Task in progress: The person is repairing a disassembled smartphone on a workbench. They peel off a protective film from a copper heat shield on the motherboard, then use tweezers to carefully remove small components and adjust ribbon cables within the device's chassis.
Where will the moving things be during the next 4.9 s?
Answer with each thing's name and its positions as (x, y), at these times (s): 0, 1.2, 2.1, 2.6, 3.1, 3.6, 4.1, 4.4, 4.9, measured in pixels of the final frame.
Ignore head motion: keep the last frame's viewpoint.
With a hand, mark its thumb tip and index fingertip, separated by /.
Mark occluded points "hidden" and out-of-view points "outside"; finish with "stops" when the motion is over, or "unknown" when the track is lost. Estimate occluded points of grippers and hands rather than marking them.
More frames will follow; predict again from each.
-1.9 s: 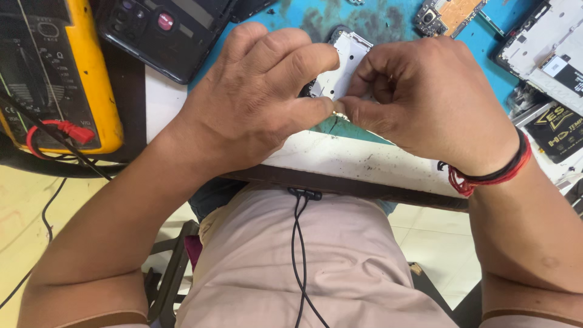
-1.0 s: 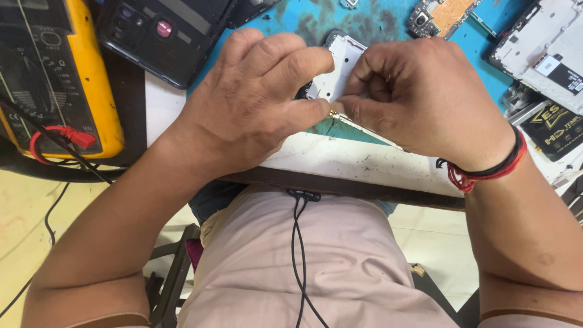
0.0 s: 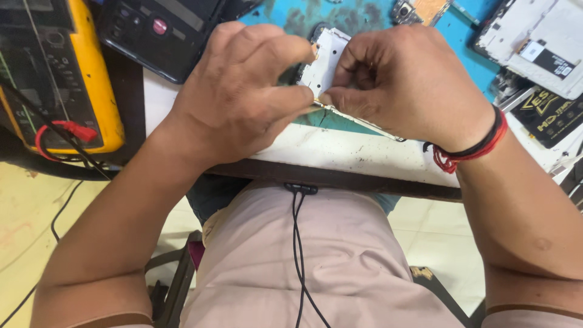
white phone chassis frame: (326, 67) (357, 84) stops
motherboard with copper shield: (422, 10) outside (327, 61) (326, 62) (327, 61) (322, 61) (324, 62) (325, 59) (327, 58)
left hand: (295, 108)/(299, 99) (291, 107)/(281, 77) (269, 100)/(278, 76) (272, 102)/(285, 74) (280, 110)/(297, 79) (282, 108)/(299, 73) (279, 120)/(307, 68) stops
right hand: (332, 99)/(346, 86) (421, 46)/outside (320, 106)/(363, 34) (320, 111)/(361, 40) (316, 109)/(355, 38) (327, 49)/(350, 34) (327, 68)/(355, 34) (327, 94)/(354, 37) (321, 92)/(357, 29)

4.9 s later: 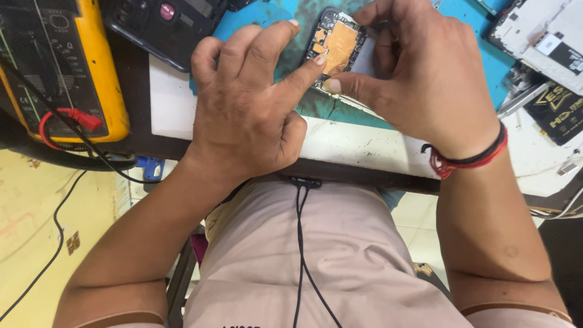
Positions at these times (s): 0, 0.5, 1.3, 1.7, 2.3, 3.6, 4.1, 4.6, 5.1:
white phone chassis frame: (364, 62) (364, 62) (364, 62) (364, 62) (374, 76) (363, 209) (366, 202) stops
motherboard with copper shield: (336, 49) (333, 55) (333, 58) (333, 53) (334, 52) (368, 170) (370, 163) (370, 155) (366, 152)
left hand: (288, 111)/(316, 59) (289, 102)/(312, 48) (311, 119)/(332, 62) (326, 126)/(326, 56) (316, 122)/(324, 59) (368, 168)/(379, 149) (364, 169)/(373, 144) (364, 158)/(382, 151) (361, 155)/(378, 153)
right hand: (329, 85)/(368, 19) (332, 60)/(365, 24) (346, 48)/(371, 33) (404, 33)/(418, 37) (358, 127)/(422, 55) (396, 159)/(395, 155) (399, 154)/(397, 153) (398, 154)/(384, 131) (394, 146)/(377, 129)

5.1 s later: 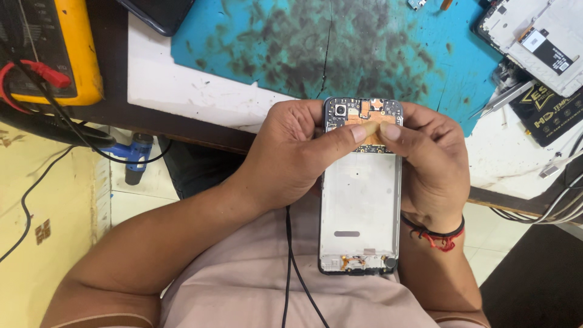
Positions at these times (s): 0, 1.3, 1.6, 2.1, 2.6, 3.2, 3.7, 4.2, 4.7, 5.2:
white phone chassis frame: (362, 186) (358, 179) (365, 183) (365, 171) (360, 147) (361, 55) (373, 56) stops
motherboard with copper shield: (365, 125) (370, 130) (382, 121) (380, 117) (374, 92) (330, 31) (336, 27) stops
orange ribbon cable: (446, 4) (446, 4) (446, 4) (446, 4) (446, 4) (446, 4) outside (414, 90) (383, 111) (377, 113)
left hand: (359, 131)/(376, 132) (367, 138)/(380, 132) (375, 149)/(385, 136) (372, 141)/(383, 131) (365, 102)/(382, 100) (279, 111)/(289, 69) (346, 86)/(348, 57) (405, 96)/(415, 83) (379, 79)/(401, 85) (370, 107)/(390, 95)
right hand: (393, 127)/(375, 110) (399, 137)/(389, 129) (411, 128)/(400, 118) (406, 126)/(398, 118) (395, 123)/(428, 70) (370, 105)/(377, 7) outside (452, 101)/(460, 88) (391, 141)/(413, 122) (427, 135)/(455, 102)

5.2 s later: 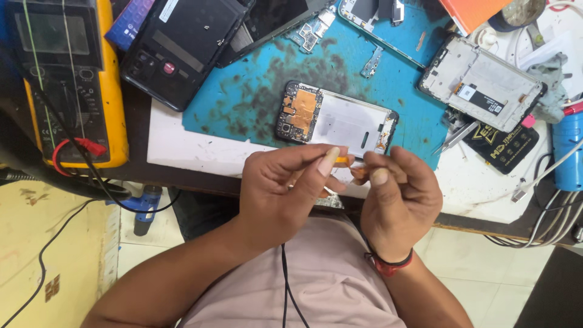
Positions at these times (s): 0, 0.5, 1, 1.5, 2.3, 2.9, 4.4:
orange ribbon cable: (349, 160) (365, 159) (348, 156) (356, 164) (333, 88) hidden hidden
left hand: (327, 164)/(343, 152) (328, 174)/(345, 154) (312, 159)/(329, 144) (327, 193)/(336, 169) (316, 140)/(302, 106) stops
right hand: (382, 177)/(398, 151) (407, 165)/(404, 140) (390, 166)/(399, 138) (392, 163)/(397, 139) (329, 87)/(337, 81) (315, 79)/(338, 74) (324, 86)/(340, 88)

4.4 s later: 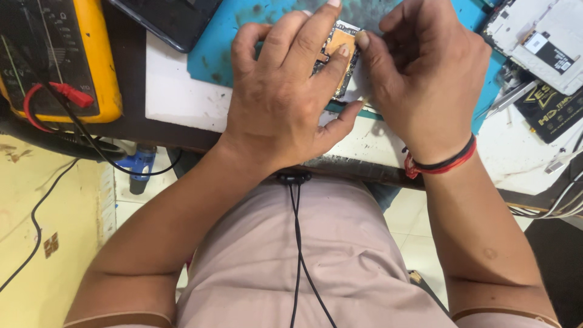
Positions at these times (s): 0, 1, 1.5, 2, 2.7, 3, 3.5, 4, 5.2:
left hand: (347, 105)/(337, 58) (342, 105)/(336, 56) (341, 105)/(335, 54) (339, 109)/(343, 53) stops

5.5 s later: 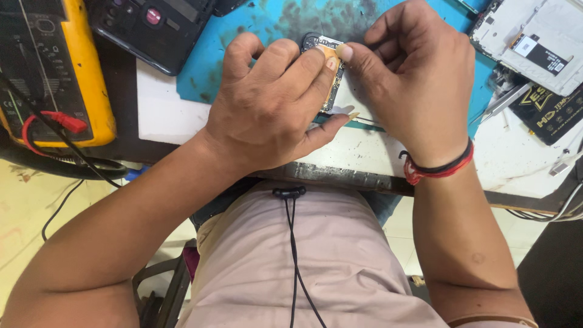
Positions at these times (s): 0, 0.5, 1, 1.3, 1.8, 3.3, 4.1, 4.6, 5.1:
white phone chassis frame: (353, 93) (353, 93) (353, 93) (353, 93) (353, 93) (353, 93) (353, 93) (354, 90) (365, 89)
motherboard with copper shield: (331, 60) (331, 60) (331, 60) (331, 60) (331, 60) (331, 60) (331, 60) (316, 80) (327, 79)
orange ribbon cable: hidden hidden hidden hidden hidden (366, 112) (355, 121) (385, 79) (390, 41)
left hand: (330, 114)/(326, 63) (328, 116)/(326, 61) (328, 118)/(323, 71) (327, 118)/(324, 72) (327, 117)/(328, 65) (331, 122)/(354, 113) (342, 124)/(337, 122) (309, 124)/(317, 61) (320, 119)/(314, 60)
right hand: (349, 48)/(378, 47) (352, 46)/(380, 51) (358, 46)/(375, 41) (355, 48)/(376, 48) (358, 55)/(378, 54) (370, 120)/(373, 99) (359, 129)/(363, 110) (402, 96)/(392, 79) (406, 52)/(400, 37)

